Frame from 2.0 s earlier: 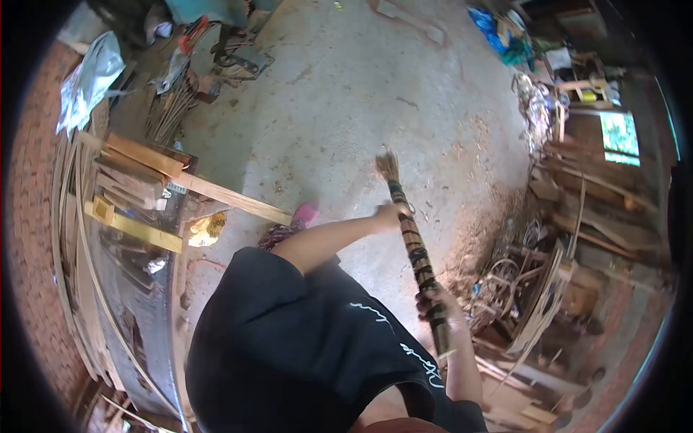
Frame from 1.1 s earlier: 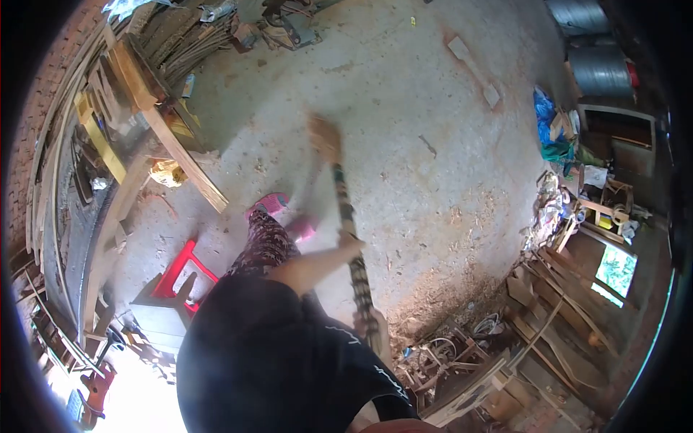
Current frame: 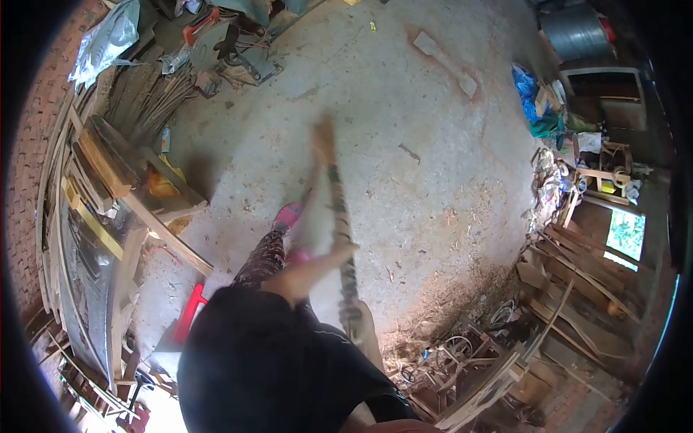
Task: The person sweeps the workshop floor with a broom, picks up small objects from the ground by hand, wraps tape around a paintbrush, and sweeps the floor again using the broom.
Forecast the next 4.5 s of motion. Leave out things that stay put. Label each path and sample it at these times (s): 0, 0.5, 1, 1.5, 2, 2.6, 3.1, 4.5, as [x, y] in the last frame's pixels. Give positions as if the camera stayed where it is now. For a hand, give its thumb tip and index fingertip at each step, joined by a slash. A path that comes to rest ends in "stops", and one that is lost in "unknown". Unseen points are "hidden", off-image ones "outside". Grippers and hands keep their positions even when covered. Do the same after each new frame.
straw broom with wrapped handle: [340, 216] [336, 187] [385, 208] [341, 113] [442, 112] [390, 22] [444, 21] [455, 20]
small shiny yellow-green wrapper: [372, 26] [372, 26] [372, 26] [372, 26] [372, 26] [372, 26] [500, 34] [479, 152]
left hand: [360, 248]/[336, 230] [350, 208]/[336, 199] [390, 230]/[384, 221] [362, 130]/[349, 128] [446, 142]/[436, 135] [393, 50]/[376, 42] [440, 43]/[429, 40] [448, 43]/[439, 33]
right hand: [355, 299]/[349, 300] [351, 268]/[342, 264] [377, 247]/[367, 246] [365, 164]/[351, 163] [441, 138]/[434, 138] [404, 35]/[396, 39] [419, 11]/[417, 13] [461, 14]/[456, 15]

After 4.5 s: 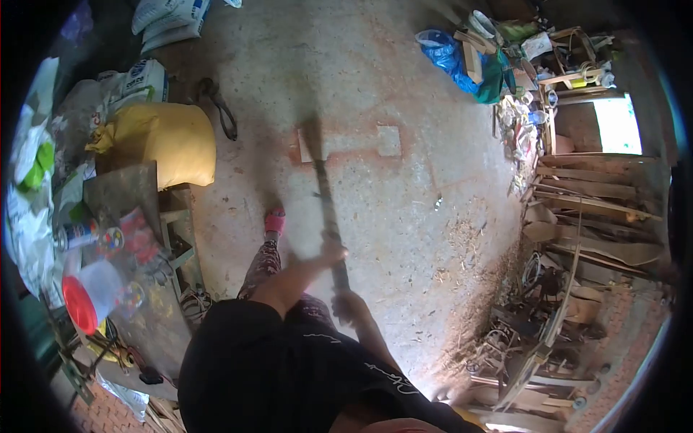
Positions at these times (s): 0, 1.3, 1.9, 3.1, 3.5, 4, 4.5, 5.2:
straw broom with wrapped handle: [329, 216] [424, 160] [371, 69] [457, 112] [474, 82] [487, 112] [502, 104] [541, 139]
left hand: [344, 254]/[324, 230] [418, 189]/[413, 184] [363, 108]/[357, 103] [439, 142]/[433, 128] [467, 105]/[459, 99] [472, 134]/[467, 122] [483, 124]/[477, 118] [535, 149]/[530, 143]
right hand: [337, 290]/[333, 297] [387, 177]/[391, 186] [382, 72]/[381, 77] [453, 110]/[449, 109] [477, 92]/[472, 93] [496, 111]/[491, 111] [519, 107]/[515, 106] [543, 138]/[541, 140]

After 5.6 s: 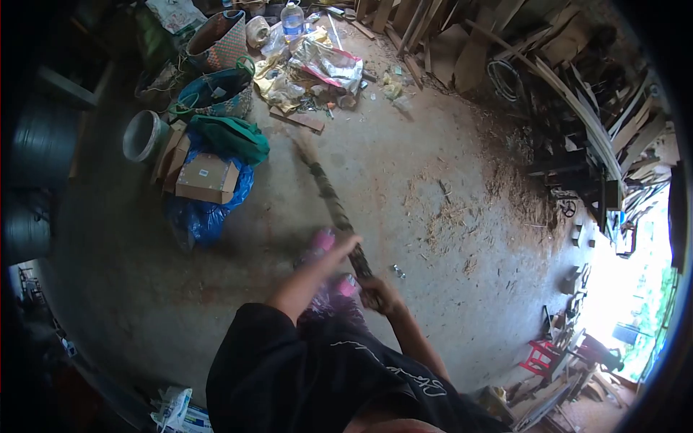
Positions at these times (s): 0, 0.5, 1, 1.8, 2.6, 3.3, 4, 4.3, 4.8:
straw broom with wrapped handle: [339, 216] [333, 240] [381, 256] [475, 277] [557, 239] [555, 190] [551, 206] stops
left hand: [356, 236]/[355, 242] [364, 258]/[362, 264] [403, 272]/[398, 277] [526, 265]/[518, 277] [457, 122]/[456, 121] [507, 175]/[498, 176] [505, 185]/[502, 193] [450, 139]/[449, 138] [446, 137]/[446, 134]
right hand: [362, 279]/[361, 285] [371, 315]/[372, 306] [389, 342]/[393, 336] [538, 268]/[547, 267] [609, 193]/[610, 200] [591, 156]/[594, 160] [545, 226]/[541, 229] [496, 205]/[495, 205] [486, 163]/[487, 163]

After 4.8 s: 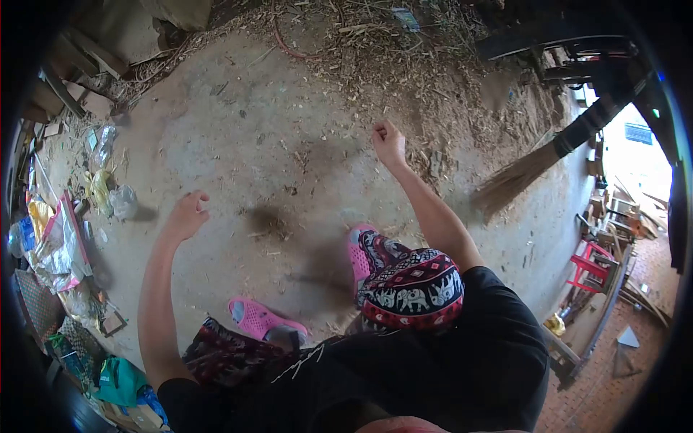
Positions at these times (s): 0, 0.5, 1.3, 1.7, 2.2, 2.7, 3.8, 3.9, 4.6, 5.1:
left hand: [206, 214]/[204, 201] [242, 225]/[240, 213] [262, 209]/[262, 197] [215, 173]/[213, 171] [256, 212]/[254, 210] [247, 220]/[243, 217] [299, 216]/[306, 211] [298, 215]/[304, 210] [322, 212]/[326, 213] [332, 213]/[337, 214]
right hand: [374, 132]/[376, 130] [363, 119]/[365, 114] [333, 74]/[333, 73] [351, 86]/[351, 79] [376, 132]/[371, 126] [314, 193]/[310, 186] [342, 175]/[337, 168] [368, 144]/[365, 134] [376, 106]/[375, 97] [386, 106]/[384, 101]

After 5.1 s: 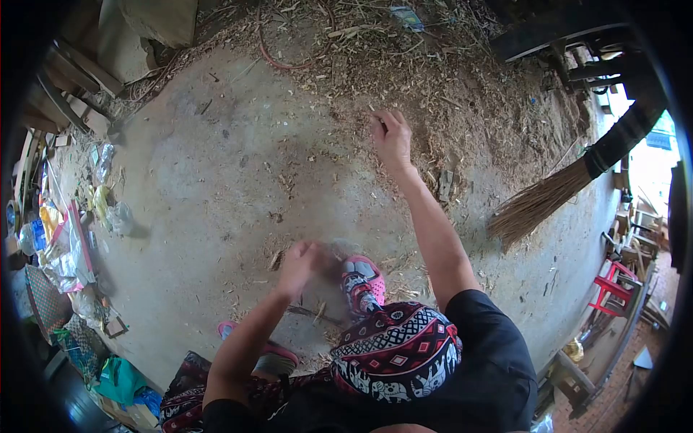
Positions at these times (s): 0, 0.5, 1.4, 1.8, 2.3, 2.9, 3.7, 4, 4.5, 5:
left hand: [316, 245]/[323, 246] [317, 248]/[324, 246] [316, 251]/[324, 249] [309, 237]/[317, 235] [289, 217]/[301, 213] [302, 228]/[310, 224] [308, 232]/[315, 225] [232, 244]/[243, 240] [174, 303]/[176, 294] [123, 334]/[122, 331]
right hand: [378, 120]/[377, 114] [332, 143]/[325, 125] [394, 90]/[387, 80] [389, 100]/[388, 96] [321, 165]/[321, 143] [376, 156]/[369, 146] [341, 110]/[343, 101] [353, 137]/[350, 127] [254, 235]/[254, 231] [250, 224]/[248, 218]

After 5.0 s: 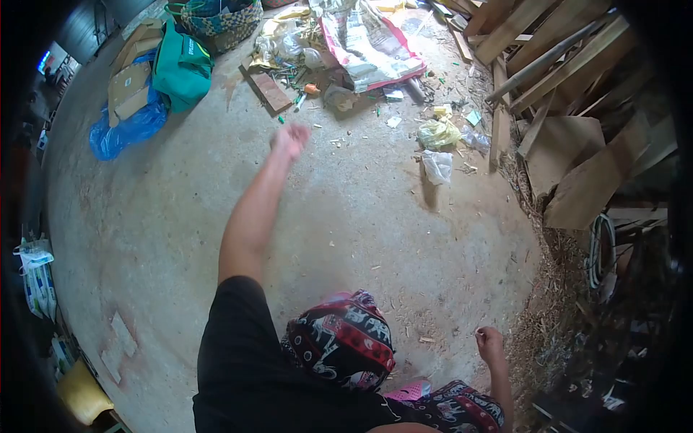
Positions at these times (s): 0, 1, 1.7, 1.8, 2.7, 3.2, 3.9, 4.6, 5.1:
crumpled clear plastic bag: [436, 167] [443, 169] [419, 147] [401, 140] [372, 126] stops
crumpled yellow plastic bag: [439, 133] [439, 133] [430, 120] [418, 116] [383, 108] stops
clear plastic packet: [474, 140] [474, 140] [474, 140] [474, 140] [469, 138] [395, 94] stops
small pale green packet: [473, 118] [473, 118] [473, 118] [473, 118] [473, 118] [473, 118] [446, 99] [431, 93] [431, 93]
left hand: [289, 124]/[295, 124] [443, 187]/[457, 171] [429, 139]/[438, 134] [411, 132]/[420, 127] [485, 160]/[489, 149] [430, 114]/[432, 102] [451, 106]/[447, 94] [428, 145]/[434, 131] [381, 161]/[386, 146]
right hand: [478, 336]/[480, 333] [458, 369]/[459, 368] [448, 364]/[449, 362] [452, 360]/[452, 357] [489, 243]/[501, 236] stops

